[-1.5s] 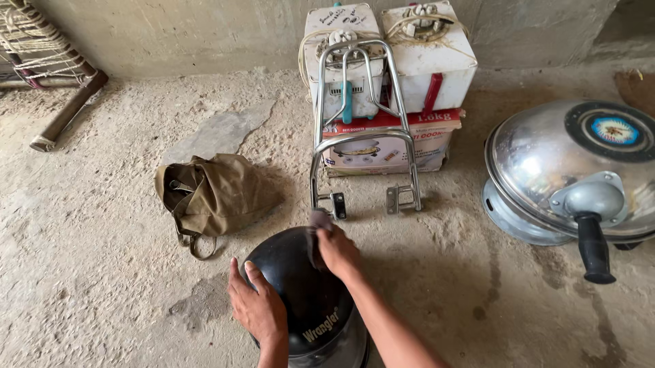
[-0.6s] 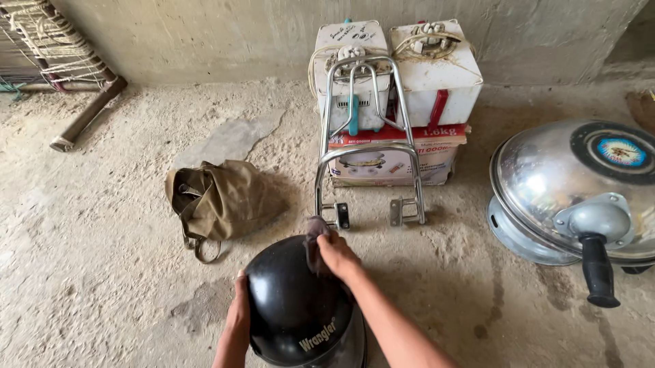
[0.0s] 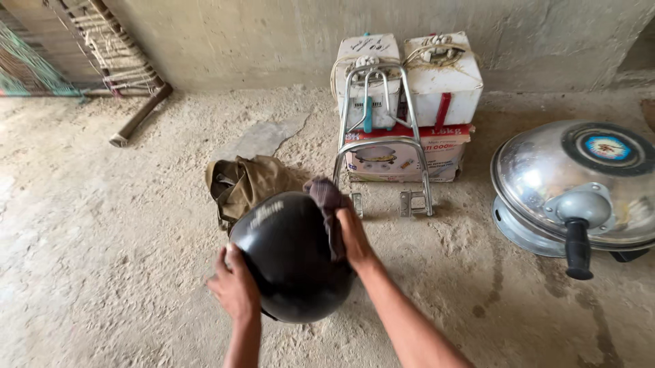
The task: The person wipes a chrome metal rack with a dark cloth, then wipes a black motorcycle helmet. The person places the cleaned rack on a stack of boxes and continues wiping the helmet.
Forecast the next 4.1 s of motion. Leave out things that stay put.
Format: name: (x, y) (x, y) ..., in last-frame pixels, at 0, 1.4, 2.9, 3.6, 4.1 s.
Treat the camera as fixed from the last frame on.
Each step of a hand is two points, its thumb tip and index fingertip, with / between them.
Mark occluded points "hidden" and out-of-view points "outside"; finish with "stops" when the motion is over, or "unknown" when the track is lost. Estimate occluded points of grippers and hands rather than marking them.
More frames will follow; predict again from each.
black motorcycle helmet: (292, 258) (275, 301) (279, 293) (283, 321) (274, 333)
dark cloth: (327, 210) (258, 252) (279, 241) (255, 289) (262, 271)
left hand: (231, 248)/(219, 255) (239, 261)/(243, 283) (246, 258)/(266, 265) (244, 274)/(253, 279) (233, 272)/(235, 288)
right hand: (339, 207)/(327, 206) (269, 259)/(271, 245) (283, 243)/(292, 229) (259, 309)/(258, 286) (276, 274)/(276, 263)

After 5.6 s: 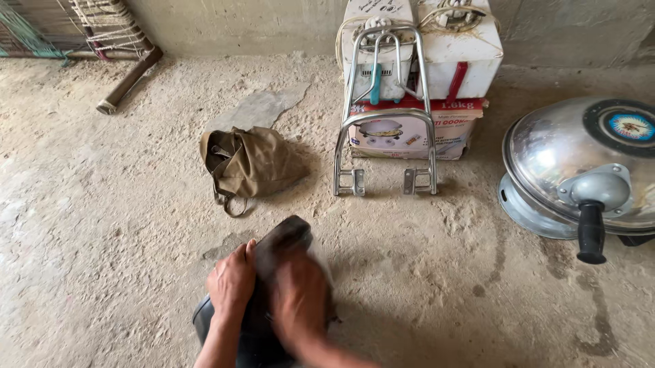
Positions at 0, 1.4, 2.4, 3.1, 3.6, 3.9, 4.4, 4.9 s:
black motorcycle helmet: (261, 312) (275, 311) (301, 271) (295, 260) (297, 270) (289, 274) (288, 285) (285, 285)
dark cloth: (278, 250) (302, 242) (264, 237) (267, 264) (254, 209) (238, 258) (238, 235) (244, 231)
left hand: (251, 247)/(249, 255) (288, 225)/(285, 251) (250, 209)/(269, 221) (238, 209)/(260, 221) (240, 223)/(261, 233) (227, 217)/(245, 226) (213, 209)/(236, 232) (213, 214)/(227, 222)
right hand: (283, 273)/(288, 260) (298, 261)/(309, 235) (270, 252)/(272, 222) (263, 293)/(266, 256) (256, 212)/(269, 200) (233, 286)/(239, 248) (257, 242)/(264, 234) (265, 244)/(265, 237)

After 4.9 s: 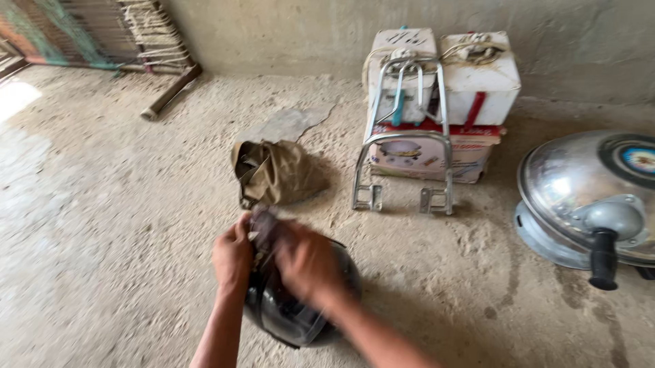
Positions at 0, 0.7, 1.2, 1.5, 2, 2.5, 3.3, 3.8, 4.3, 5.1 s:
black motorcycle helmet: (300, 288) (291, 281) (296, 280) (295, 277) (294, 281) (291, 280) (284, 291) (289, 300) (292, 290) (389, 252)
dark cloth: (269, 233) (290, 293) (285, 232) (302, 314) (266, 247) (268, 269) (293, 231) (273, 260) (364, 278) (471, 272)
left hand: (240, 217)/(251, 226) (222, 214)/(228, 228) (250, 215)/(246, 218) (233, 217)/(234, 224) (248, 215)/(252, 217) (239, 222)/(245, 223) (257, 229)/(257, 236) (266, 228)/(254, 248) (265, 237)/(261, 255) (317, 231)/(325, 237)
right hand: (287, 245)/(287, 240) (279, 320)/(275, 288) (287, 261)/(294, 238) (291, 346)/(282, 324) (255, 265)/(268, 228) (260, 294)/(260, 265) (300, 227)/(301, 221) (273, 273)/(276, 247) (354, 248)/(341, 259) (480, 240)/(459, 235)

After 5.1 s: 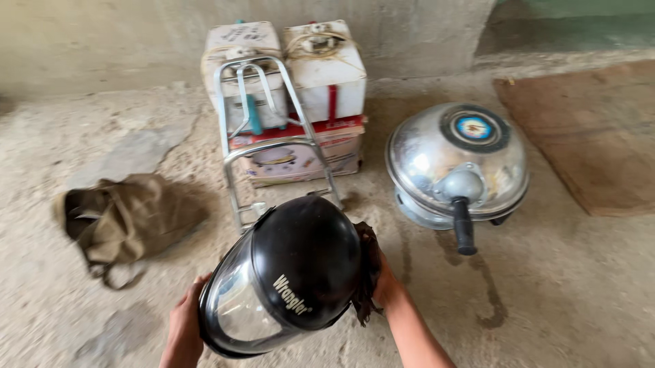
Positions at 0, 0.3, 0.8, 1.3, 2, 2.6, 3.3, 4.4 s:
black motorcycle helmet: (285, 274) (318, 260) (333, 260) (331, 263) (356, 234) stops
dark cloth: (366, 268) (390, 243) (402, 257) (401, 261) (414, 249) (362, 224) (176, 262) (143, 266)
left hand: (196, 278)/(211, 279) (243, 262)/(253, 271) (265, 247)/(272, 259) (265, 254)/(257, 258) (310, 222)/(296, 216) (312, 238)/(306, 225) (150, 252)/(162, 263) (156, 279)/(154, 287)
right hand: (367, 234)/(348, 235) (401, 221)/(383, 220) (418, 239)/(409, 241) (410, 240)/(397, 240) (424, 237)/(428, 237) (340, 233)/(363, 218) (187, 261)/(188, 244) (153, 261)/(148, 252)

